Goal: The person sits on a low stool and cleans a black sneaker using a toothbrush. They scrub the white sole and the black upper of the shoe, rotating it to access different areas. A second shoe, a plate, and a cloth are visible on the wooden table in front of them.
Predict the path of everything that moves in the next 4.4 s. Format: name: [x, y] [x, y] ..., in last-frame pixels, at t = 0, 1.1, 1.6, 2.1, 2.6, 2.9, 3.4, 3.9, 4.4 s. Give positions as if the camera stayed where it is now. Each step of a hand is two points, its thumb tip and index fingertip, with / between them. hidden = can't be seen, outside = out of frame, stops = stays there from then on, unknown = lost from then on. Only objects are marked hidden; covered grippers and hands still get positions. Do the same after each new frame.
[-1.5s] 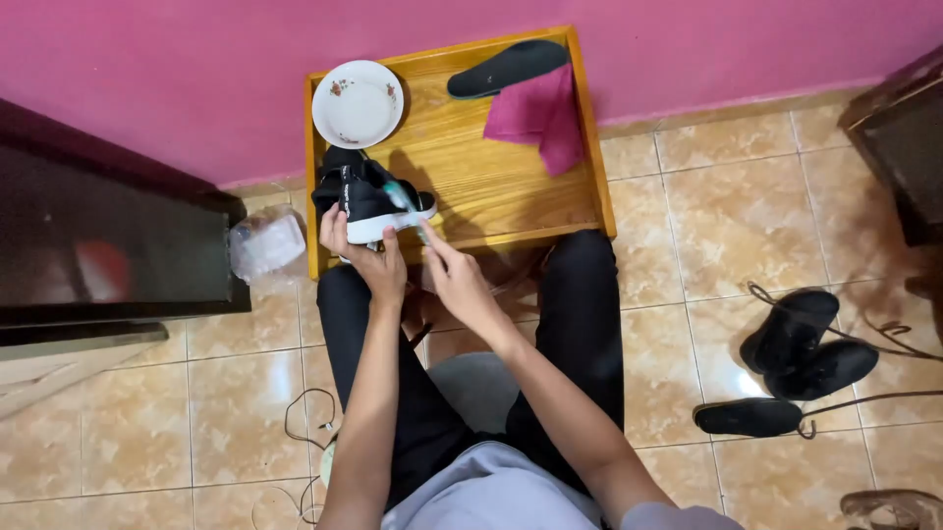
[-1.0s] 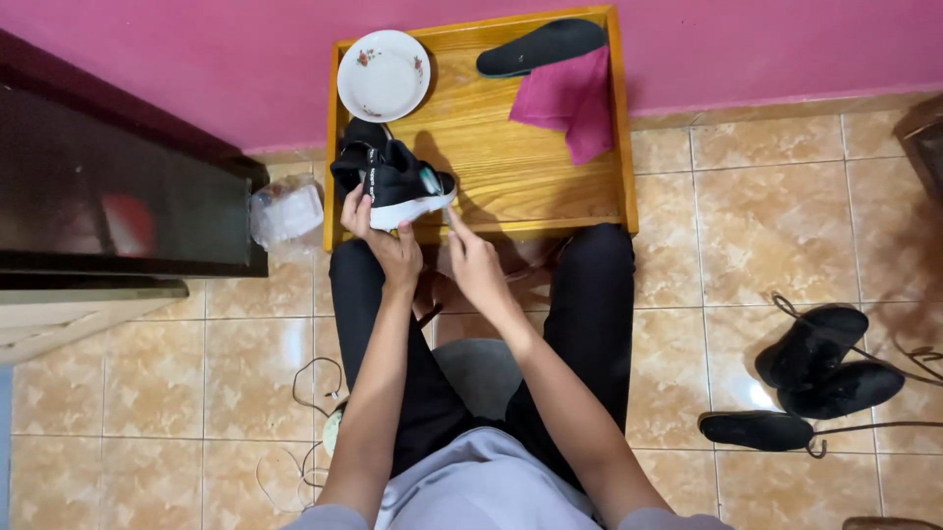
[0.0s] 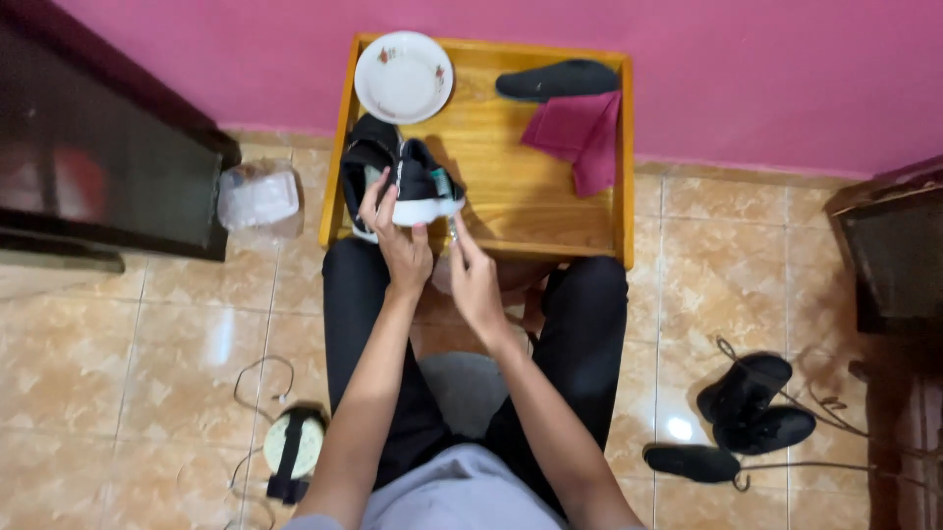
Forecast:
toothbrush with teal bristles: [449, 215] [456, 213] [449, 210] [453, 212] [457, 215] [454, 218] [456, 213] [468, 221] [460, 218]
left hand: [422, 225]/[394, 183] [422, 217]/[399, 179] [429, 218]/[403, 182] [431, 215]/[406, 179] [428, 213]/[409, 178] [419, 210]/[398, 176] [433, 222]/[413, 186] [439, 221]/[417, 183] [430, 222]/[407, 183]

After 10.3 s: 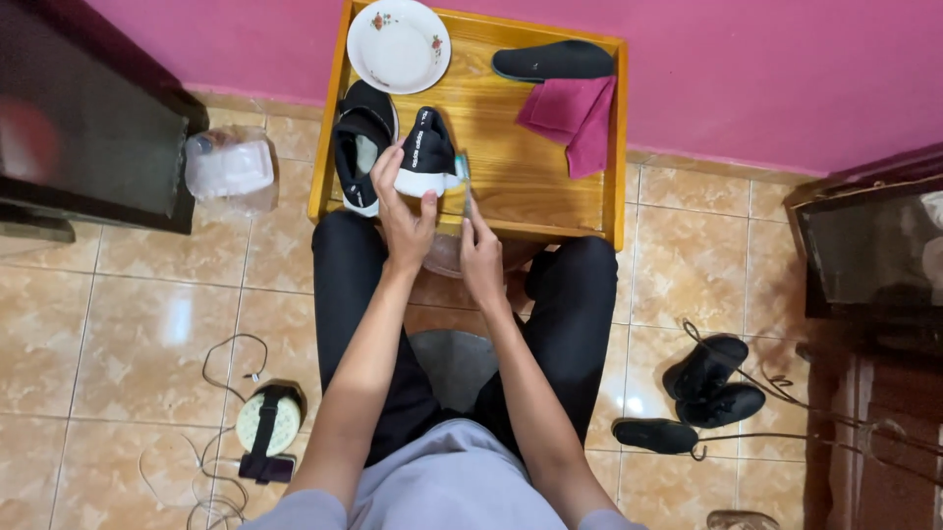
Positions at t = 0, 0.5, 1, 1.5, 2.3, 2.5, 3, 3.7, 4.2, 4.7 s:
black sneaker with white sole: [427, 153] [431, 156] [428, 155] [430, 156] [498, 136] [517, 143] [447, 147] [445, 151] stops
toothbrush with teal bristles: [467, 194] [455, 187] [457, 185] [467, 201] [606, 145] [605, 163] [560, 141] [505, 132] [447, 75] [442, 62]
left hand: [433, 192]/[401, 149] [440, 196]/[408, 151] [443, 196]/[410, 153] [433, 192]/[405, 150] [449, 164]/[442, 127] [434, 157]/[411, 126] [405, 152]/[387, 144] [421, 156]/[394, 146] stops
right hand: [466, 221]/[467, 191] [453, 219]/[456, 183] [454, 221]/[458, 188] [466, 225]/[464, 199] [548, 151]/[575, 151] [602, 161]/[580, 152] [539, 164]/[552, 163] [518, 164]/[504, 154] [473, 84]/[455, 82] [474, 71]/[451, 64]

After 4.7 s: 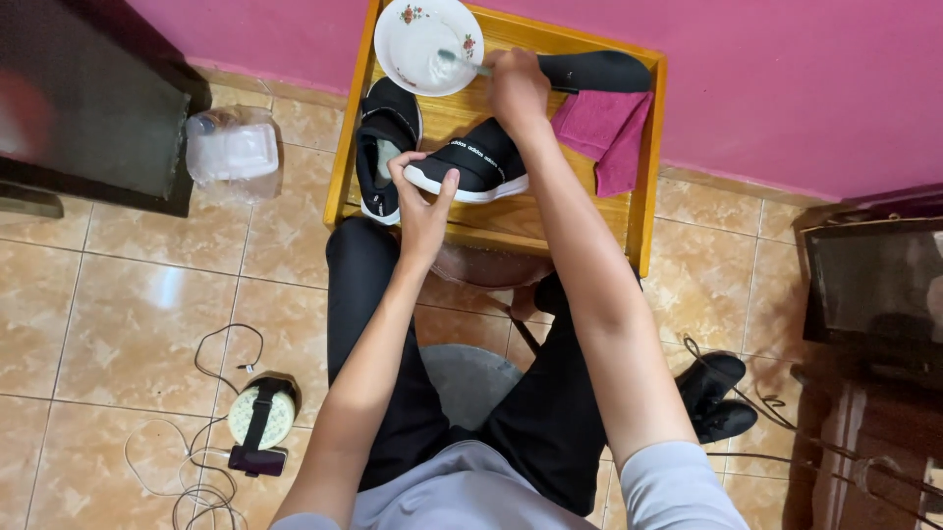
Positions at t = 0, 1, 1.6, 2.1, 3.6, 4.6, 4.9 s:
toothbrush with teal bristles: [473, 65] [490, 179] [501, 178] [523, 177] [500, 186] [507, 202] [511, 209]
left hand: [452, 172]/[424, 159] [451, 166]/[409, 163] [448, 170]/[408, 163] [457, 171]/[413, 161] [444, 172]/[403, 163] [455, 178]/[410, 162] [478, 193]/[426, 162]
right hand: [506, 77]/[481, 68] [500, 218]/[497, 191] [505, 216]/[500, 191] [524, 206]/[522, 181] [507, 225]/[501, 201] [509, 242]/[507, 214] [523, 252]/[518, 222]

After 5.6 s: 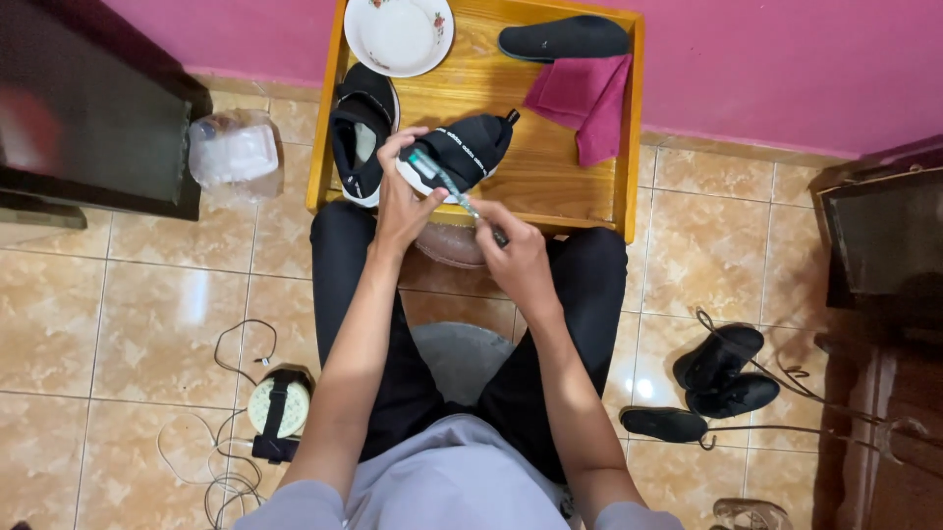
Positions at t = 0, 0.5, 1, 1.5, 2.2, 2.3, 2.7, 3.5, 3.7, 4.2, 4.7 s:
black sneaker with white sole: [460, 155] [461, 158] [459, 157] [460, 160] [448, 152] [445, 146] [444, 148] [435, 137] stops
toothbrush with teal bristles: [454, 191] [461, 197] [467, 188] [440, 204] [466, 194] [438, 199] [473, 194] [481, 161] [492, 154] [502, 155] [505, 162]
left hand: [452, 193]/[414, 141] [443, 195]/[415, 143] [419, 177]/[410, 142] [405, 176]/[415, 143] [403, 165]/[402, 147] [399, 160]/[399, 147] [396, 156]/[394, 151] [406, 149]/[375, 144] stops
right hand: [479, 224]/[463, 203] [489, 228]/[472, 211] [492, 227]/[480, 205] [459, 234]/[445, 206] [481, 234]/[472, 208] [460, 246]/[448, 216] [486, 233]/[479, 204] [491, 199]/[489, 177] [498, 183]/[496, 160] [507, 188]/[503, 168] [507, 189]/[506, 169]

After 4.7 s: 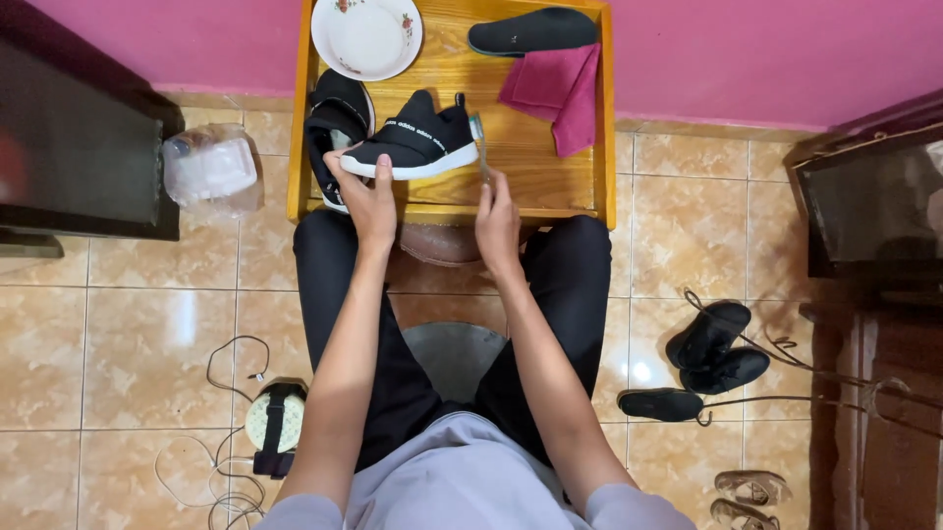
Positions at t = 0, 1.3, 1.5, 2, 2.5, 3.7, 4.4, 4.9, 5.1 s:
toothbrush with teal bristles: [482, 158] [479, 150] [485, 156] [471, 170] [475, 150] [456, 165] [478, 164] [468, 162] [467, 155]
left hand: [384, 154]/[355, 153] [384, 156]/[355, 151] [388, 157]/[359, 149] [404, 162]/[366, 148] [410, 166]/[369, 146] [402, 157]/[364, 146] [378, 150]/[353, 149] stops
right hand: [486, 184]/[483, 164] [480, 184]/[477, 162] [488, 184]/[486, 166] [473, 203]/[472, 178] [486, 188]/[480, 160] [467, 202]/[462, 175] [485, 195]/[480, 175] [476, 194]/[472, 169] [473, 187]/[469, 163]

